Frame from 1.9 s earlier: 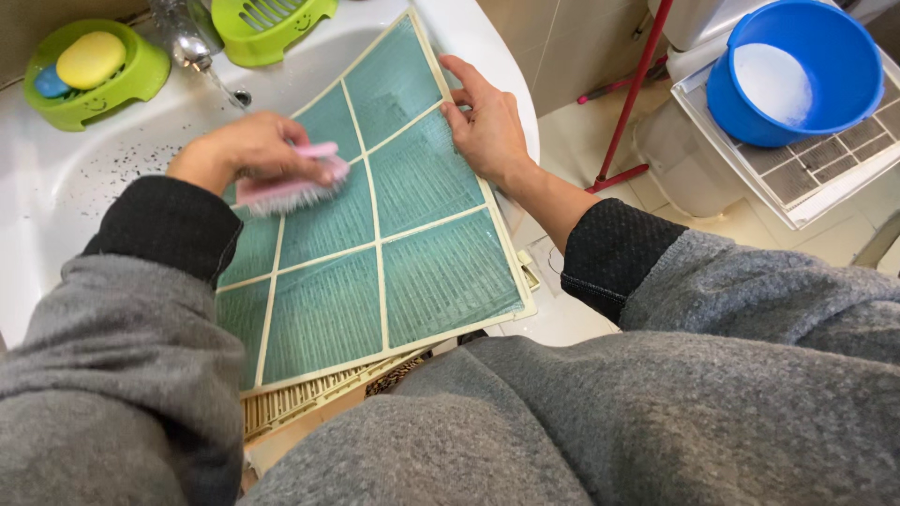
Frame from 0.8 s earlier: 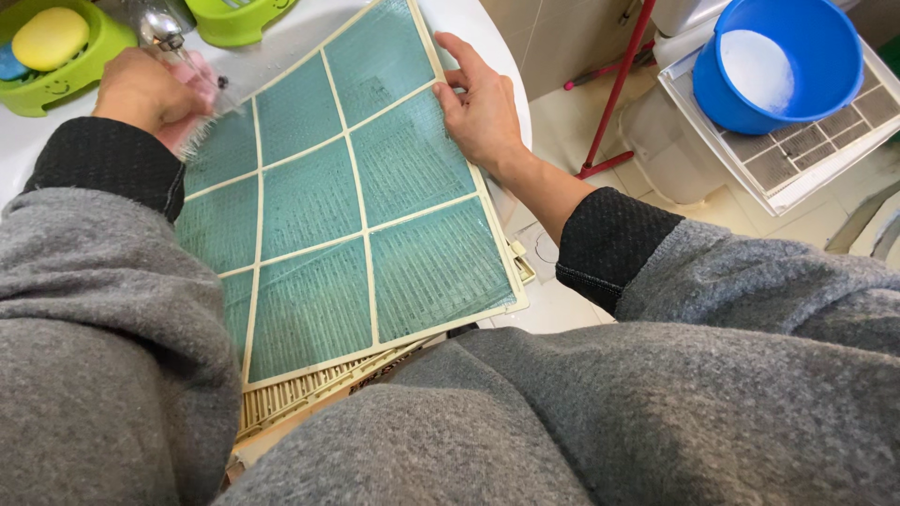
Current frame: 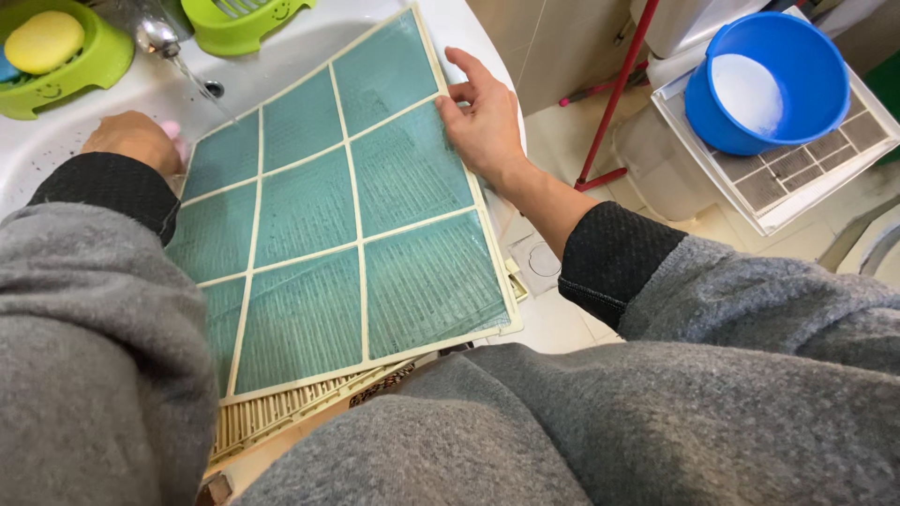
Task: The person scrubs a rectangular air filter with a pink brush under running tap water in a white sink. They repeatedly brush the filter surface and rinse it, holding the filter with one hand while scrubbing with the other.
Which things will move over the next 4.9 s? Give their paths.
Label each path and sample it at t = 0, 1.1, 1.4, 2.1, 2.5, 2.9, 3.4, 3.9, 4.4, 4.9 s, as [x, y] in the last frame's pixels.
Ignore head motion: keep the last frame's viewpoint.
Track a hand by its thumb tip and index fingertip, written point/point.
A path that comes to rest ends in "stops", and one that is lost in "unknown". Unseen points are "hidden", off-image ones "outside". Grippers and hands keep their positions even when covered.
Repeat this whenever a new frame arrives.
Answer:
pink scrub brush: [173, 141] [165, 160] [195, 136] [237, 128] [186, 125] [167, 143] [180, 157] [190, 126] [162, 178] [172, 144]
teal mesh air filter: [323, 208] [337, 221] [337, 216] [343, 214] stops
left hand: [183, 148]/[171, 143] [178, 159]/[164, 168] [210, 116]/[182, 123] [249, 126]/[216, 134] [200, 131]/[171, 133] [170, 140]/[140, 144] [189, 164]/[158, 177] [206, 103]/[178, 109] [192, 181]/[154, 179] [194, 142]/[168, 125]
right hand: [445, 103]/[451, 54] [459, 108]/[453, 75] stops

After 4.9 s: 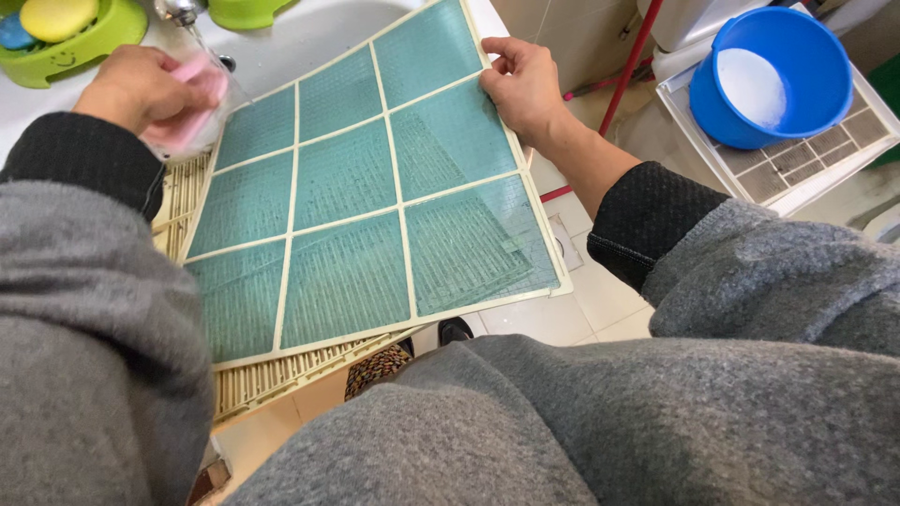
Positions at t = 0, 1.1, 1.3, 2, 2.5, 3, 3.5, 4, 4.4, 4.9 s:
pink scrub brush: [188, 107] [249, 127] [209, 112] [253, 115] [200, 109] [250, 101] [206, 123] [276, 84] [259, 79] [217, 93]
left hand: [211, 105]/[185, 87] [247, 143]/[220, 138] [213, 103]/[176, 110] [264, 131]/[249, 129] [211, 98]/[175, 100] [249, 113]/[219, 104] [212, 100]/[177, 105] [277, 99]/[258, 87] [263, 91]/[234, 78] [237, 103]/[211, 96]

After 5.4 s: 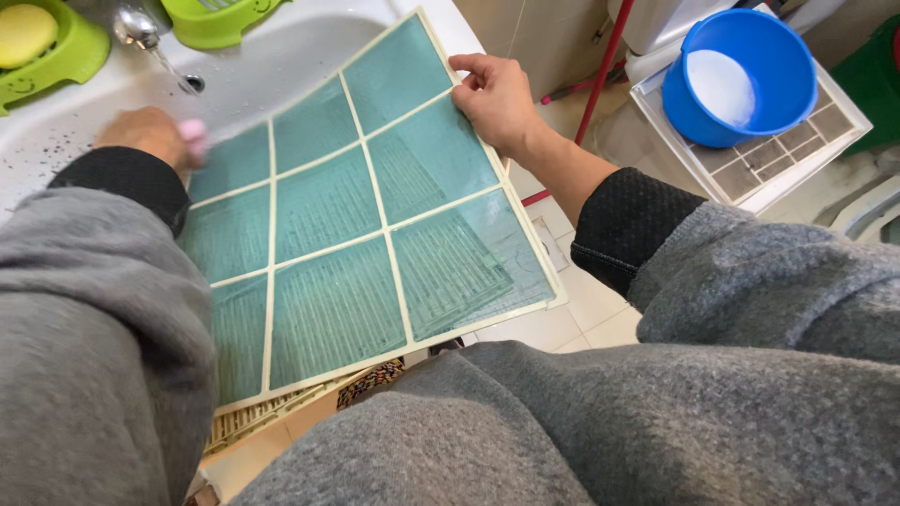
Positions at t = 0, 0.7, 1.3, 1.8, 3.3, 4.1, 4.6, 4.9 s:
pink scrub brush: [193, 139] [165, 117] [199, 105] [228, 113] [241, 110] [196, 111] [213, 154] [211, 135]
left hand: [207, 148]/[171, 145] [178, 121]/[151, 127] [208, 100]/[196, 79] [242, 119]/[221, 101] [259, 135]/[233, 97] [214, 114]/[190, 87] [226, 163]/[214, 150] [219, 137]/[204, 116]

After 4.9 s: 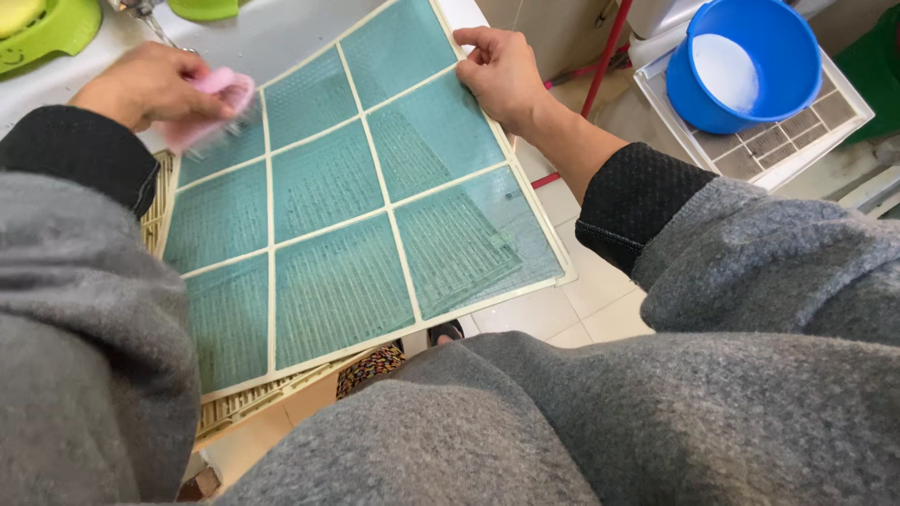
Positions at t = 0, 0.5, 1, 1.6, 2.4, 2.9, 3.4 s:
pink scrub brush: [211, 110] [163, 124] [126, 109] [134, 104] [126, 201] [99, 151] [217, 88]
teal mesh air filter: [343, 179] [346, 179] [343, 175] [351, 181] [342, 171] [354, 155] [380, 150]
left hand: [220, 112]/[204, 89] [169, 127]/[149, 123] [128, 118]/[106, 120] [139, 103]/[116, 100] [147, 194]/[112, 192] [127, 139]/[93, 129] [236, 82]/[217, 76]
right hand: [466, 69]/[458, 38] [464, 66]/[456, 33] [463, 65]/[457, 33] [471, 68]/[465, 37] [470, 71]/[467, 44] [478, 46]/[468, 28] [504, 48]/[495, 26]

